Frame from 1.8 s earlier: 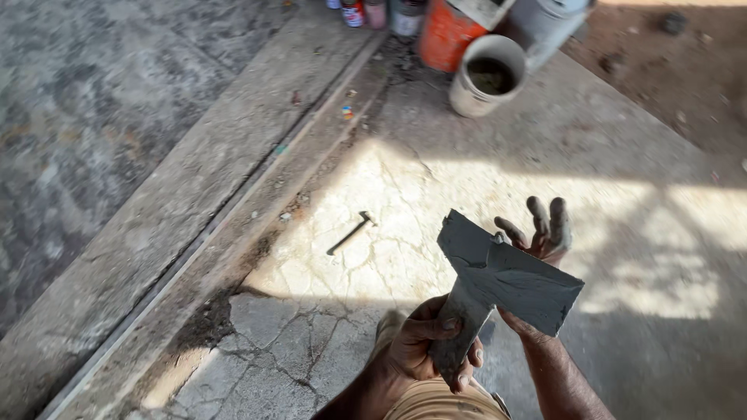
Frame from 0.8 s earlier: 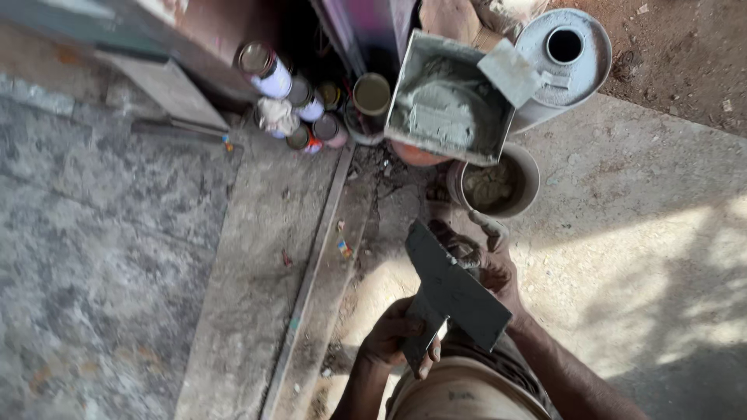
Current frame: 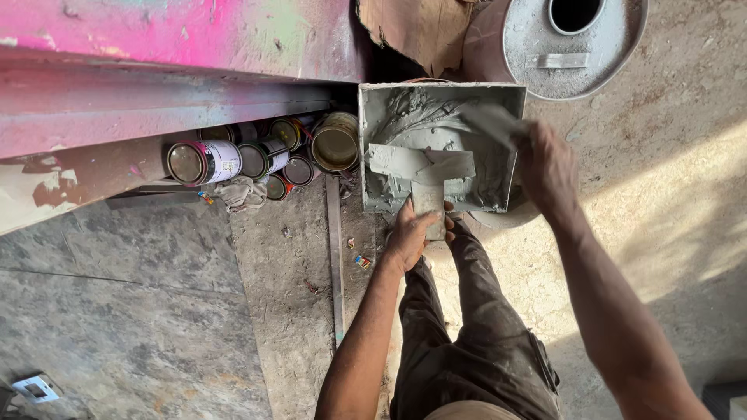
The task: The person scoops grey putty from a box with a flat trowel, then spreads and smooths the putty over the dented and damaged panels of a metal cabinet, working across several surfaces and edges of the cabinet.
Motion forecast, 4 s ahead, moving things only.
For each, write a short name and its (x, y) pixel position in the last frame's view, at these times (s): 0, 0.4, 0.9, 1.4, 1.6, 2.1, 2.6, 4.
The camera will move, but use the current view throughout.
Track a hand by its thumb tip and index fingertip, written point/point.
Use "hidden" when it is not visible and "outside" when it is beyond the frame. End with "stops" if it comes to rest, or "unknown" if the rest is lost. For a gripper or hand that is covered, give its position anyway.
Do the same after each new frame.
T-shaped putty trowel: (425, 173) (427, 163) (428, 172) (424, 172) (414, 165) (423, 147) (413, 167) (419, 142)
flat rectangular metal scraper: (494, 124) (437, 195) (424, 185) (439, 159) (428, 154) (441, 132) (468, 110) (485, 196)
left hand: (439, 213)/(436, 193) (446, 209)/(446, 193) (433, 224)/(433, 201) (435, 214)/(434, 207) (429, 206)/(427, 199) (441, 193)/(435, 188) (416, 209)/(419, 201) (424, 177)/(389, 150)
right hand: (510, 130)/(515, 132) (458, 211)/(448, 186) (443, 208)/(440, 182) (450, 183)/(453, 165) (443, 179)/(444, 157) (452, 156)/(457, 145) (470, 130)/(484, 113) (497, 221)/(497, 200)

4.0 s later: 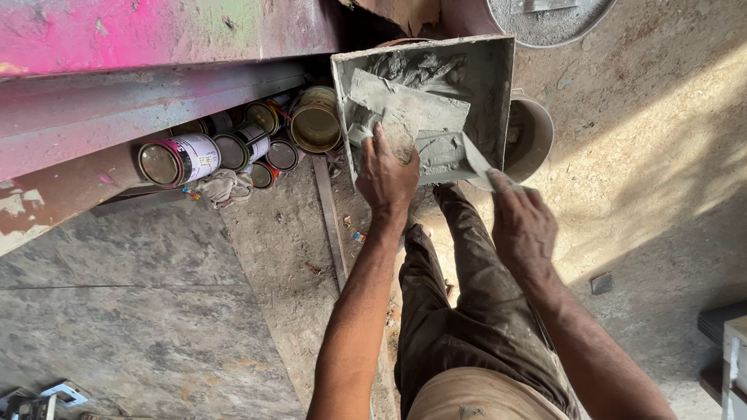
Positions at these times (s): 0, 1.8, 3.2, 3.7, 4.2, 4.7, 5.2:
T-shaped putty trowel: (404, 112) (406, 195) (441, 164) (455, 142) (439, 158) (425, 178) (431, 161)
flat rectangular metal scraper: (480, 163) hidden (465, 78) stops
left hand: (414, 149)/(373, 125) (419, 226)/(415, 226) (379, 198)/(415, 181) (399, 181)/(413, 173) (367, 198)/(389, 185) (358, 201)/(399, 179) (357, 204)/(396, 180)

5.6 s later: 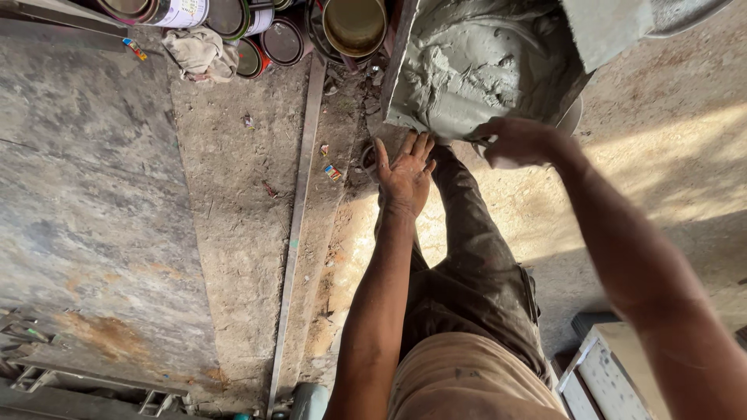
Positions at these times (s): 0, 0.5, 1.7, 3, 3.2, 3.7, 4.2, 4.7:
T-shaped putty trowel: (476, 140) (510, 121) (500, 127) outside outside outside outside outside
left hand: (374, 136)/(417, 122) (380, 140)/(422, 131) (382, 143)/(427, 125) (497, 335)/(494, 321) (518, 365)/(517, 351) (544, 412)/(545, 399) outside outside
right hand: (469, 164)/(449, 133) (488, 147)/(454, 125) (488, 153)/(453, 132) outside outside outside outside outside

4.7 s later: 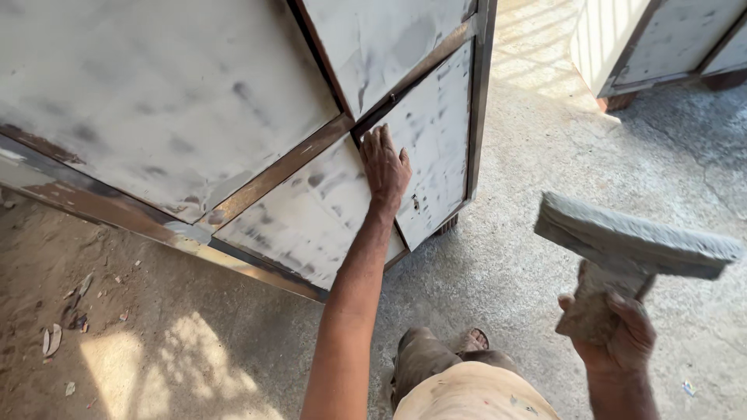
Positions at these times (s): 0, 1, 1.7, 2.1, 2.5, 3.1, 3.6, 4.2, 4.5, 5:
T-shaped putty trowel: (628, 249) (581, 131) (587, 129) (485, 142) (440, 147) (414, 127) (445, 143) (439, 112) (423, 137) (383, 187)
white cabinet door with lock hole: (430, 149) (429, 148) (422, 142) (421, 138) (428, 132) (424, 135) (424, 138) (421, 144) (424, 143) (429, 138)
left hand: (406, 149)/(383, 124) (408, 120)/(403, 101) (348, 193)/(341, 181) (345, 168)/(328, 168) (362, 158)/(349, 151) (344, 166)/(337, 159) (345, 165)/(337, 160) (350, 164)/(345, 167) (343, 153)/(344, 162) (345, 150)/(354, 161)
right hand: (614, 301)/(623, 260) (591, 170)/(593, 132) (602, 164)/(595, 130) (497, 171)/(490, 149) (446, 168)/(434, 148) (404, 144)/(400, 124) (445, 163)/(438, 134) (437, 143)/(432, 124) (415, 167)/(412, 151) (361, 213)/(372, 214)

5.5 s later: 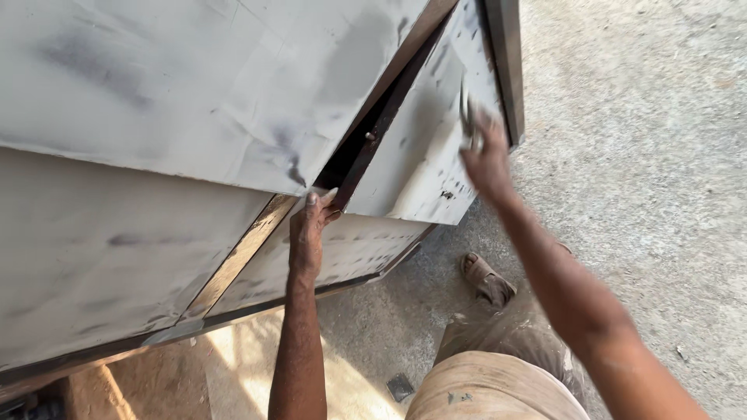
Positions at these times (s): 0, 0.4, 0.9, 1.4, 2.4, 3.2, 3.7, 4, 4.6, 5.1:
T-shaped putty trowel: (468, 111) (425, 113) (380, 235) (478, 45) (472, 34) (506, 153) (437, 118) (435, 149) (488, 65) (415, 119)
white cabinet door with lock hole: (430, 140) (433, 144) (439, 141) (434, 141) (433, 138) (430, 138) (398, 132) (406, 140) (401, 113) (413, 111)
left hand: (309, 198)/(337, 191) (311, 199)/(337, 190) (300, 191)/(338, 190) (323, 188)/(332, 200) (322, 195)/(327, 193) (318, 228)/(342, 193) (372, 233)/(357, 200) (381, 212)/(357, 185) (399, 192)/(389, 181) (416, 194)/(405, 183)
right hand: (461, 152)/(464, 117) (437, 151)/(430, 130) (406, 255)/(387, 242) (484, 92)/(474, 55) (478, 74)/(469, 37) (507, 183)/(497, 143) (435, 146)/(424, 141) (440, 175)/(426, 165) (481, 92)/(475, 58) (410, 150)/(410, 118)

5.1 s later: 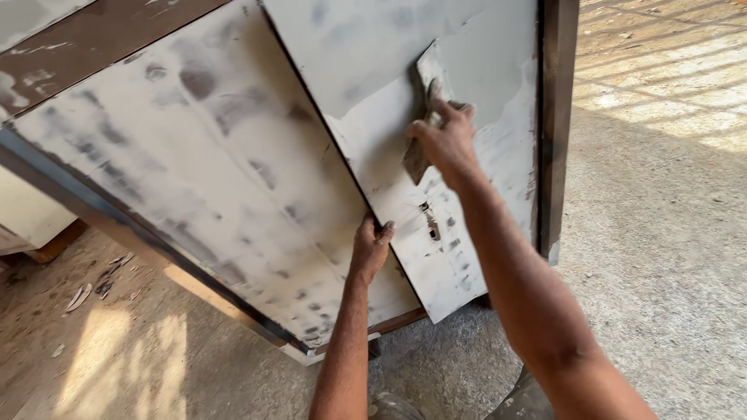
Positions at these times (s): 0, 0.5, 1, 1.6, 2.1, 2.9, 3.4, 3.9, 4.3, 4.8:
T-shaped putty trowel: (430, 93) (352, 157) (477, 194) (536, 30) (483, 38) (370, 158) (411, 128) (530, 90) (489, 66) (330, 160)
white cabinet door with lock hole: (434, 128) (447, 150) (438, 125) (428, 128) (427, 133) (443, 127) (434, 130) (432, 130) (433, 130) (440, 131)
left hand: (396, 216)/(391, 203) (401, 227)/(391, 212) (387, 213)/(384, 200) (384, 205)/(381, 202) (388, 205)/(387, 203) (389, 210)/(384, 198) stops
right hand: (409, 127)/(425, 98) (303, 202)/(332, 153) (495, 190)/(484, 167) (524, 52)/outside (474, 60)/(468, 52) (384, 179)/(371, 157) (428, 141)/(389, 122) (512, 119)/(529, 77) (474, 90)/(478, 61) (329, 185)/(335, 164)

